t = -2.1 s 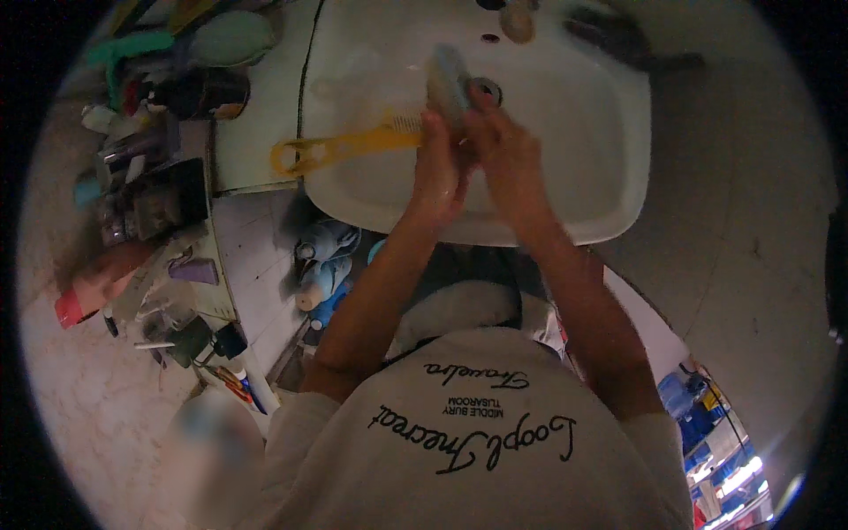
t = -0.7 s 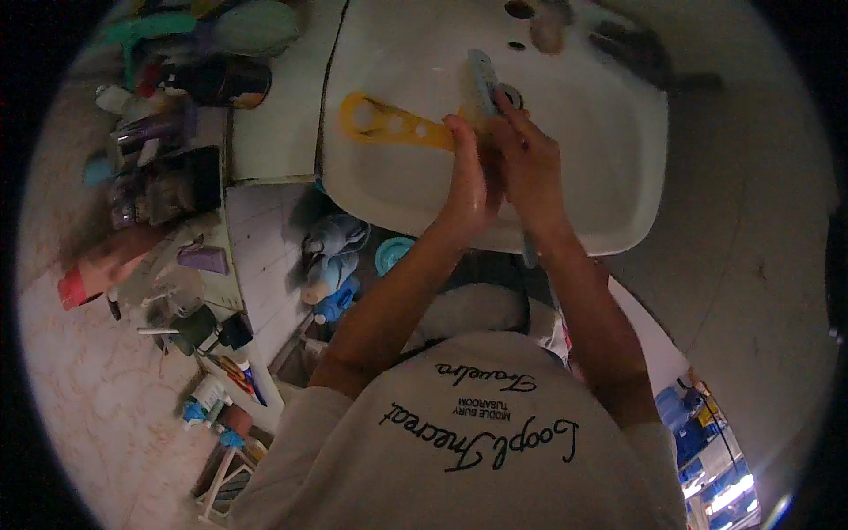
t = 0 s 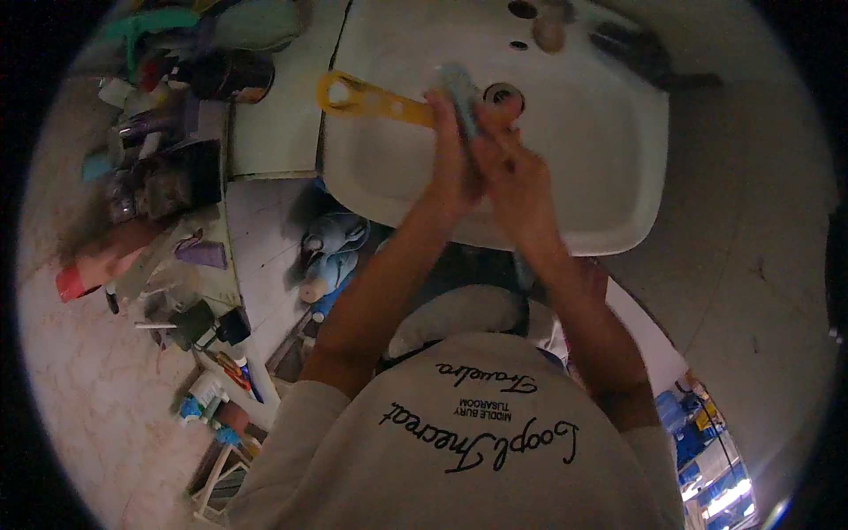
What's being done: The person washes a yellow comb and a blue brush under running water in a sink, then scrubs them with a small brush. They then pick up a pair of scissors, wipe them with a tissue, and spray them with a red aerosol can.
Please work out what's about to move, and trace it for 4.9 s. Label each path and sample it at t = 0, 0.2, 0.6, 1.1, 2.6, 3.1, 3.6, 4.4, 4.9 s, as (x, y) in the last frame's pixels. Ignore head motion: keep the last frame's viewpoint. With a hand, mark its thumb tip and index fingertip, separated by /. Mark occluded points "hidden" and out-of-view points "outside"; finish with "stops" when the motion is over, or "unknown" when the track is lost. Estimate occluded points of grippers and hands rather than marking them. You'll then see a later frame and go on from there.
yellow comb: (416, 113) (412, 107) (415, 112) (398, 112) (436, 111) (422, 122) (405, 125) (394, 121) (383, 103)
light blue scrub brush: (472, 132) (470, 134) (473, 122) (547, 100) (493, 103) (476, 123) (529, 114) (483, 100) (477, 127)
left hand: (407, 95)/(494, 91) (420, 95)/(504, 100) (415, 95)/(509, 101) (394, 91)/(505, 89) (365, 86)/(446, 52) (353, 100)/(448, 58) (354, 90)/(442, 70) (394, 92)/(437, 67) (391, 83)/(444, 64)
right hand: (471, 154)/(474, 119) (478, 148)/(481, 119) (480, 140)/(480, 103) (520, 112)/(535, 78) (483, 129)/(485, 102) (477, 137)/(482, 111) (525, 118)/(531, 89) (479, 132)/(486, 102) (481, 142)/(489, 113)

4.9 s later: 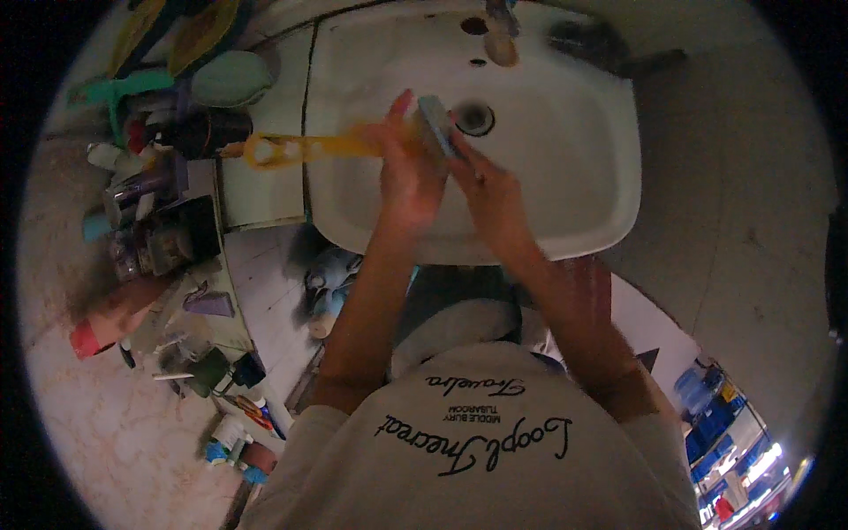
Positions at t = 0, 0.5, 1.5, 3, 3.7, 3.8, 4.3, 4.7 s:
yellow comb: (355, 143) (357, 133) (463, 160) (434, 144) (459, 123) (477, 121) (520, 98) (535, 115)
light blue scrub brush: (447, 151) (447, 174) (534, 165) (464, 127) (478, 164) (548, 119) outside (630, 105)
left hand: (358, 124)/(407, 95) (377, 126)/(429, 108) (400, 124)/(380, 92) (364, 133)/(406, 93) (393, 107)/(444, 87) (426, 92)/(469, 86) (485, 61)/(515, 67) (521, 65)/(530, 76)
right hand: (452, 165)/(456, 135) (451, 175)/(455, 148) (504, 171)/(512, 151) (467, 158)/(465, 135) (479, 176)/(491, 132) (513, 134)/(542, 76) (536, 16)/outside (604, 111)/(617, 86)

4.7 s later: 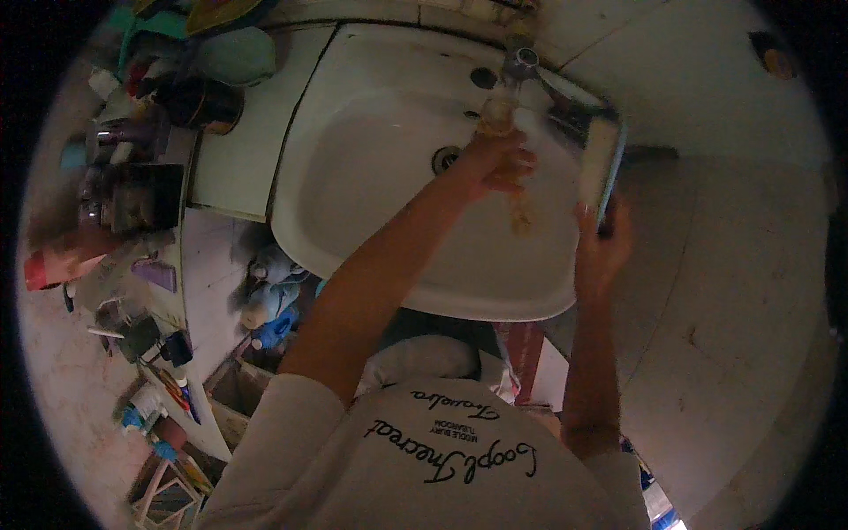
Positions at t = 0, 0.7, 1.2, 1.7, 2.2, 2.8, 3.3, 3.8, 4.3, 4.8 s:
yellow comb: (511, 179) (462, 172) (465, 180) (468, 187) (504, 169) (468, 170) (439, 189) (440, 186) (445, 180) (388, 133)
light blue scrub brush: (606, 199) (493, 152) (494, 152) (499, 207) (502, 199) (504, 189) (462, 196) (449, 197) (464, 179) (470, 136)
left hand: (515, 128)/(520, 140) (456, 113)/(480, 123) (448, 124)/(510, 138) (453, 119)/(490, 130) (494, 153)/(487, 137) (473, 177)/(474, 179) (449, 185)/(442, 188) (445, 189)/(434, 197) (444, 192)/(438, 198) (386, 153)/(394, 143)
right hand: (578, 199)/(599, 177) (492, 141)/(490, 125) (502, 187)/(503, 151) (496, 213)/(503, 181) (505, 184)/(508, 169) (498, 189)/(521, 160) (476, 207)/(477, 175) (478, 192)/(483, 160) (481, 187)/(486, 156) (460, 114)/(462, 104)

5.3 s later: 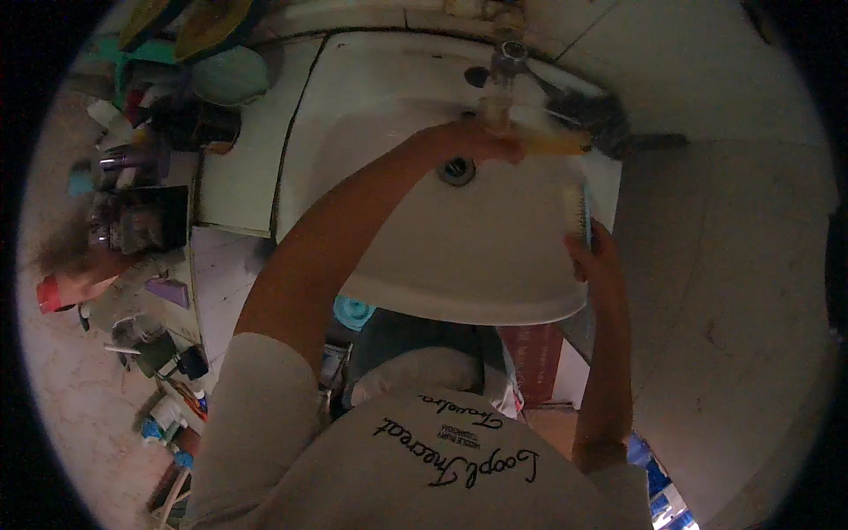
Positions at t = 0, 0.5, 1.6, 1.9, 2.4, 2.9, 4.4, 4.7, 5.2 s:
yellow comb: (523, 143) (426, 128) (381, 167) (325, 156) (554, 70) (376, 130) (386, 180) (306, 158) (265, 183)
light blue scrub brush: (584, 236) (527, 175) (495, 150) (467, 135) (507, 141) (553, 213) (522, 232) (332, 279) (150, 200)
left hand: (516, 157)/(515, 149) (420, 152)/(425, 126) (370, 175)/(367, 169) (331, 164)/(331, 161) (550, 85)/(532, 81) (344, 150)/(349, 146) (386, 207)/(383, 196) (323, 211)/(311, 169) (271, 218)/(274, 201)
right hand: (566, 236)/(573, 221) (511, 178)/(509, 177) (464, 151)/(484, 132) (453, 136)/(464, 136) (485, 150)/(497, 142) (542, 218)/(544, 199) (523, 221)/(528, 225) (345, 230)/(357, 252) (201, 202)/(217, 195)

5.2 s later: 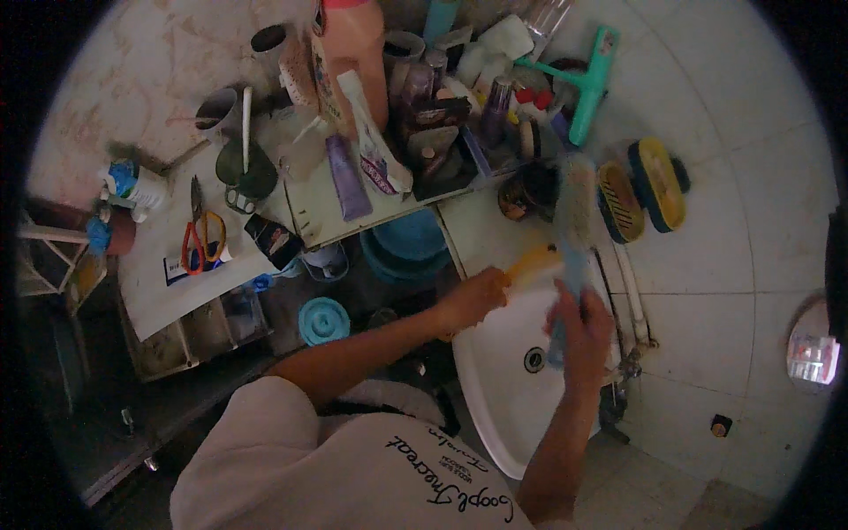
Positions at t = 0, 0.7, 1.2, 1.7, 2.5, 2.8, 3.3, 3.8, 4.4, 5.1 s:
yellow comb: (514, 273) (543, 270) (682, 223) (622, 162) (549, 108) (549, 108) (549, 108) hidden hidden hidden
light blue scrub brush: (572, 258) (484, 108) (484, 108) hidden hidden hidden hidden hidden hidden hidden
black squeeze tube: (272, 240) (272, 240) (272, 240) (272, 240) (277, 230) (319, 241) (325, 191) hidden hidden (338, 189)
dark green mug with toothbrush: (246, 171) (246, 171) (246, 171) (246, 171) (246, 171) (258, 162) (237, 171) (168, 166) (193, 143) (193, 147)
clear plastic cup with toothbrush: (297, 143) (297, 143) (297, 143) (297, 143) (297, 143) (297, 143) (297, 143) (295, 129) (266, 115) (245, 125)
left hand: (507, 300)/(507, 287) (518, 290)/(533, 282) (467, 319)/(469, 308) (334, 299)/(335, 289) (247, 252)/(240, 244) (258, 188)/(246, 184) (243, 199)/(248, 203) (175, 184)/(184, 187) (195, 160)/(201, 161) (186, 276)/(176, 258)
right hand: (564, 292)/(558, 293) (559, 277)/(563, 271) (682, 239)/(680, 226) (588, 125)/(599, 115) (309, 256)/(291, 226) (345, 260)/(342, 242) (359, 208)/(353, 171) (295, 149)/(307, 146) (269, 130)/(273, 133) (216, 247)/(216, 206)

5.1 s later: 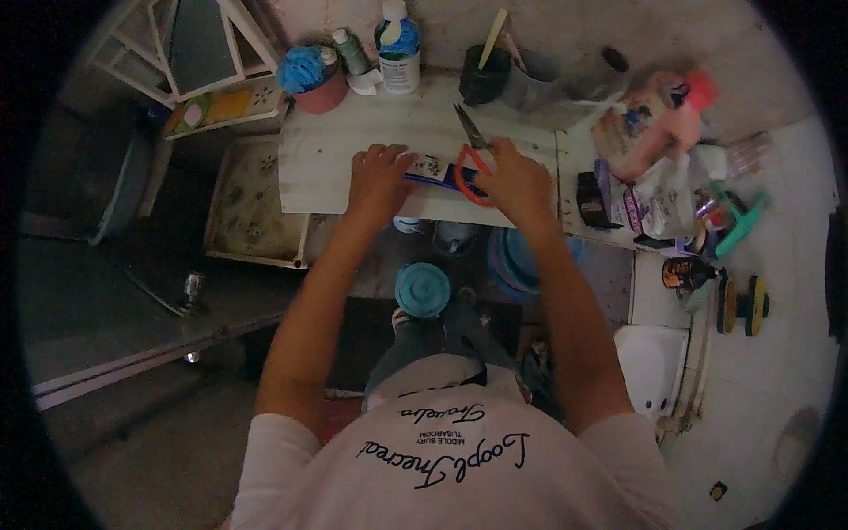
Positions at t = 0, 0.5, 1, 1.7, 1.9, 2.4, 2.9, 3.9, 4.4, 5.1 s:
orange and yellow scissors: (477, 156) (565, 350) (440, 373) (291, 463) (287, 495) outside outside outside outside (143, 527)
blue and white toothpaste tube: (431, 171) (451, 162) (440, 167) (440, 167) hidden hidden hidden hidden hidden hidden
left hand: (410, 181)/(416, 158) (464, 171)/(463, 155) (327, 443)/(321, 438) (334, 512)/(332, 510) (312, 508)/(312, 498) outside outside outside outside (148, 529)/(149, 527)
right hand: (479, 178)/(497, 144) (577, 343)/(553, 334) (429, 374)/(430, 369) (284, 458)/(289, 454) (289, 497)/(293, 490) outside outside outside outside (142, 526)/(145, 528)

